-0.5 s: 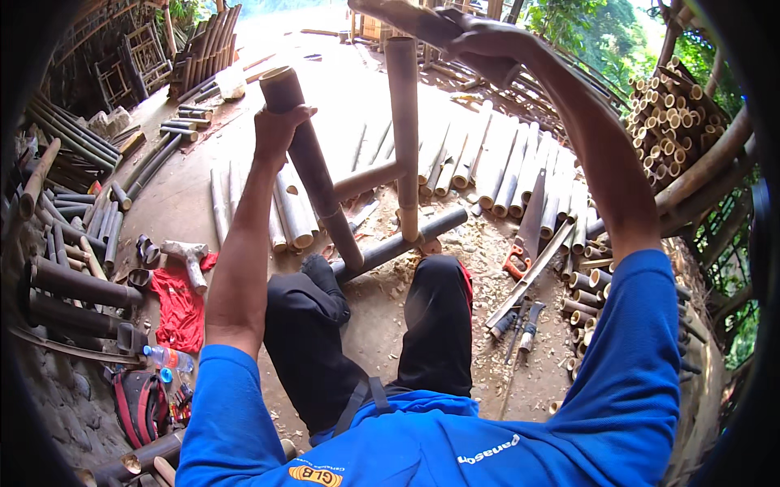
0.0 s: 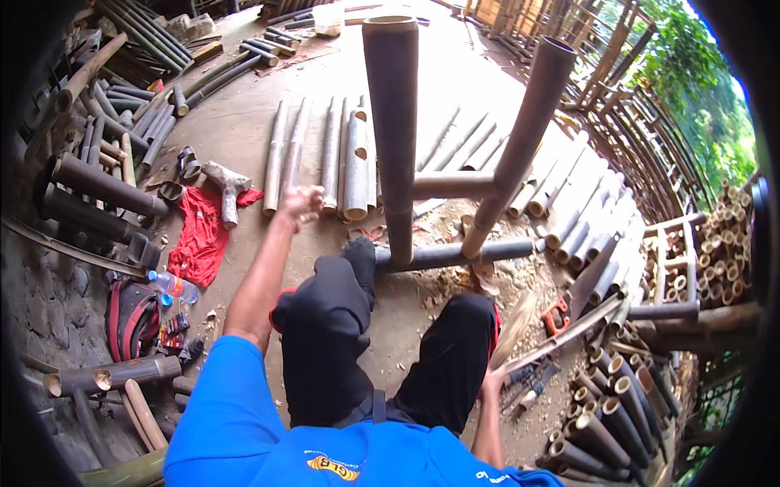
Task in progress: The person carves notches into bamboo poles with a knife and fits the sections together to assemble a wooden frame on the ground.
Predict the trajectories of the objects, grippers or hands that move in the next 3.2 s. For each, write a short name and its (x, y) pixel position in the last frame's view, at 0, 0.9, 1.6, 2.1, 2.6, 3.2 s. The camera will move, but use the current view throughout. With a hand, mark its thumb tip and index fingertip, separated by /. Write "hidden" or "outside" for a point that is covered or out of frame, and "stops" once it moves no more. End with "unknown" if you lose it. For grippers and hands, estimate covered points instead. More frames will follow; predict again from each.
wooden club: (512, 332) (488, 315) stops
thick dark bamboo pole with two holes: (356, 164) (344, 164) (343, 41) (615, 120) (634, 114) (506, 15)
left hand: (311, 187)/(308, 191) (343, 192)/(349, 194) (374, 214)/(349, 166) (633, 198)/(619, 145) unknown
right hand: (478, 359)/(490, 353) (389, 257)/(389, 241) (327, 166)/(391, 92) (524, 221)/(567, 211) (563, 230)/(605, 214) (611, 84)/(616, 29)

